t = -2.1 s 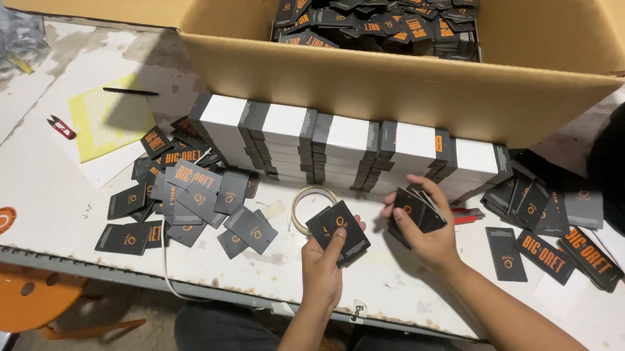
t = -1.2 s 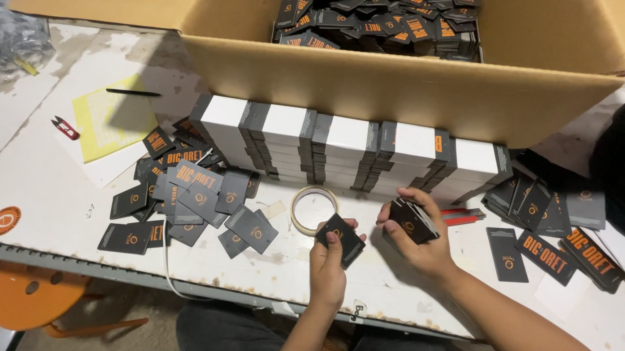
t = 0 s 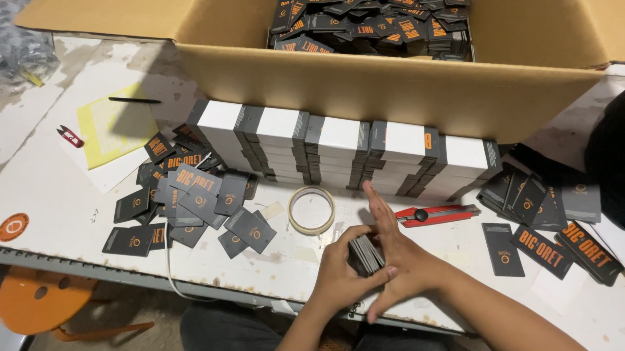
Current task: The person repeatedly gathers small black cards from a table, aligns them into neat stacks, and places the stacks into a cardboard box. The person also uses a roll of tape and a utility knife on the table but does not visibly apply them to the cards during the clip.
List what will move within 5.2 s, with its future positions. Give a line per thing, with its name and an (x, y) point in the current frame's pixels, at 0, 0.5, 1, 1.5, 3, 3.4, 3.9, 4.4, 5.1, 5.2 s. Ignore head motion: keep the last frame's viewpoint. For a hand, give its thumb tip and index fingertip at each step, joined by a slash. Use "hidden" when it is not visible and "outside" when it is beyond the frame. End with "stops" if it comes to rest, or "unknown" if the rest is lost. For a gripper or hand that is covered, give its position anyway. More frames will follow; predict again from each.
stack of black cards: (365, 255) (367, 267) (365, 268) (361, 268) (367, 278) (355, 277) (360, 284) stops
left hand: (395, 270)/(377, 233) (395, 283)/(376, 266) (379, 285)/(376, 255) (380, 286)/(370, 258) (349, 284)/(360, 268) (351, 284)/(351, 268) (367, 299)/(362, 268) (348, 282)/(352, 272) (338, 284)/(350, 287) (334, 282)/(348, 290)
right hand: (372, 324)/(372, 205) (372, 254)/(336, 203) (351, 214)/(314, 202) (372, 236)/(364, 224) (383, 290)/(369, 274) (360, 291)/(365, 263) (376, 292)/(367, 275) (367, 294)/(370, 275) (373, 283)/(365, 270) (380, 282)/(374, 288)

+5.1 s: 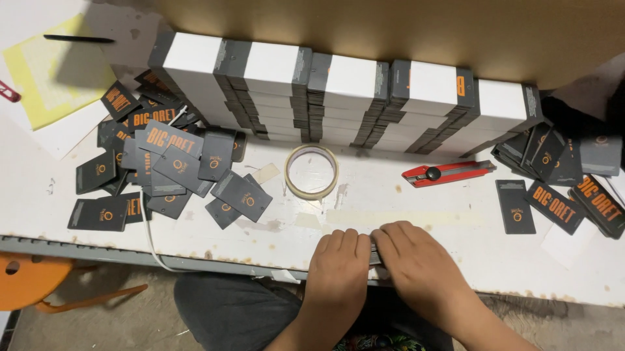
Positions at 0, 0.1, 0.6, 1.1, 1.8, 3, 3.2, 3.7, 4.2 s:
black card with orange round logo: (516, 207) (516, 207) (514, 202) (493, 226) (383, 262) hidden hidden hidden hidden
left hand: (348, 255)/(362, 257) (344, 253)/(360, 261) (338, 262)/(356, 263) (369, 262)/(355, 243) (368, 263)/(354, 241) (368, 271)/(355, 245) (351, 271)/(361, 247) (345, 249)/(348, 245) (363, 244)/(363, 252)
right hand: (386, 250)/(376, 237) (393, 249)/(386, 255) (491, 218)/(520, 205) (507, 234)/(507, 222) (401, 274)/(402, 260) (377, 269)/(369, 255) (383, 260)/(390, 209) (377, 255)/(379, 238) (377, 263)/(384, 241)

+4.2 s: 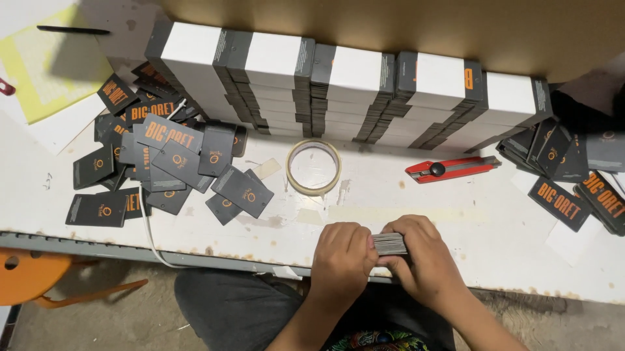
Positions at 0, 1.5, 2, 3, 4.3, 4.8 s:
black BIG ORET card: (559, 203) (470, 226) (388, 257) hidden hidden hidden
left hand: (366, 238)/(366, 247) (374, 256)/(366, 235) (372, 264)/(367, 236) (350, 253)/(367, 236) (380, 260)/(371, 240) (382, 264)/(370, 238)
right hand: (380, 258)/(387, 236) (475, 245)/(479, 208) (406, 263)/(419, 242) (379, 256)/(384, 233) (385, 263)/(384, 234) (388, 266)/(401, 225)

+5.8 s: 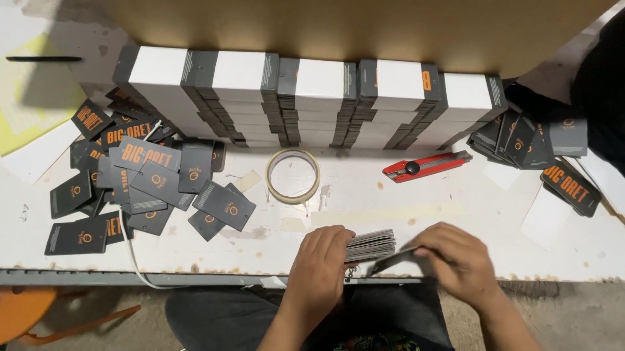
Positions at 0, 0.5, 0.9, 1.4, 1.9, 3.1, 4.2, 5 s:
black BIG ORET card: (394, 261) (498, 184) stops
black card with orange round logo: (520, 141) (531, 134) (540, 145) (557, 153) (415, 261) hidden hidden hidden
left hand: (337, 260)/(352, 236) (356, 264)/(352, 241) (354, 265)/(351, 242) (354, 264)/(351, 241) (342, 264)/(350, 239) (344, 244)/(350, 247) (360, 267)/(352, 239) (364, 285)/(360, 238)
right hand: (415, 253)/(406, 248) (521, 143)/(535, 104) (538, 151)/(561, 126) (579, 133)/(580, 123) (428, 267)/(423, 256) (363, 265)/(368, 238) (519, 199)/(518, 196) (386, 262)/(374, 220)

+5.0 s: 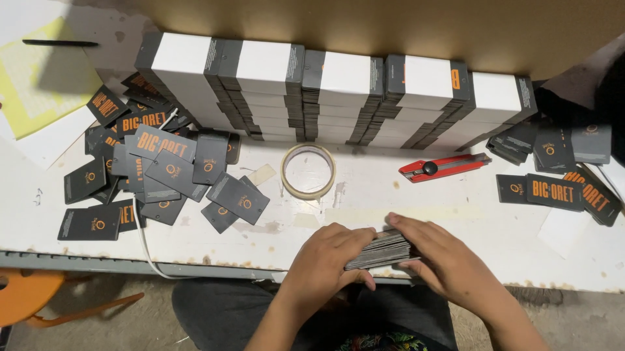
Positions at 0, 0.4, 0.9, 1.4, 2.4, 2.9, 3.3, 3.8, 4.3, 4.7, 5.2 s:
stack of black cards: (379, 251) (376, 247) (380, 248) (380, 249) (371, 239) (368, 241) (375, 235) (369, 235) (356, 230) (352, 228) (359, 223)
left hand: (380, 286)/(377, 237) (350, 229)/(361, 221) (363, 225)/(366, 214) (356, 227)/(364, 217) (392, 248)/(383, 219) (388, 241)/(380, 228) (368, 237)/(371, 214) (379, 246)/(372, 214) (349, 239)/(364, 206) (348, 240)/(364, 207) (356, 226)/(356, 205)
right hand: (402, 263)/(391, 220) (383, 259)/(385, 232) (392, 254)/(386, 238) (380, 260)/(374, 236) (364, 180)/(343, 208) (360, 280)/(370, 183) (364, 280)/(380, 181) (368, 285)/(373, 179) (390, 265)/(394, 158) (377, 247)/(388, 166) (371, 204)/(366, 187)

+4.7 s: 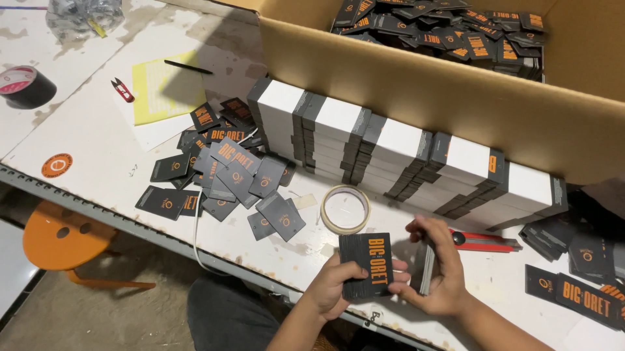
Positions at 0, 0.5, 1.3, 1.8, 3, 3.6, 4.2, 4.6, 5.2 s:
stack of black cards: (373, 264) (380, 263) (353, 248) (353, 249) (347, 257) (370, 262) (374, 260) (382, 266) (381, 265)
left hand: (367, 274)/(387, 251) (376, 266)/(380, 248) (347, 236)/(364, 229) (353, 240)/(363, 232) (336, 234)/(361, 228) (378, 252)/(377, 233) (393, 262)/(390, 250) (392, 261)/(390, 258) (403, 274)/(391, 259)
right hand: (392, 285)/(418, 217) (395, 248)/(394, 232) (394, 274)/(390, 264) (388, 280)/(373, 259) (381, 300)/(430, 207) (372, 326)/(392, 232) (373, 303)/(415, 215) (373, 304)/(411, 215) (376, 309)/(416, 214)

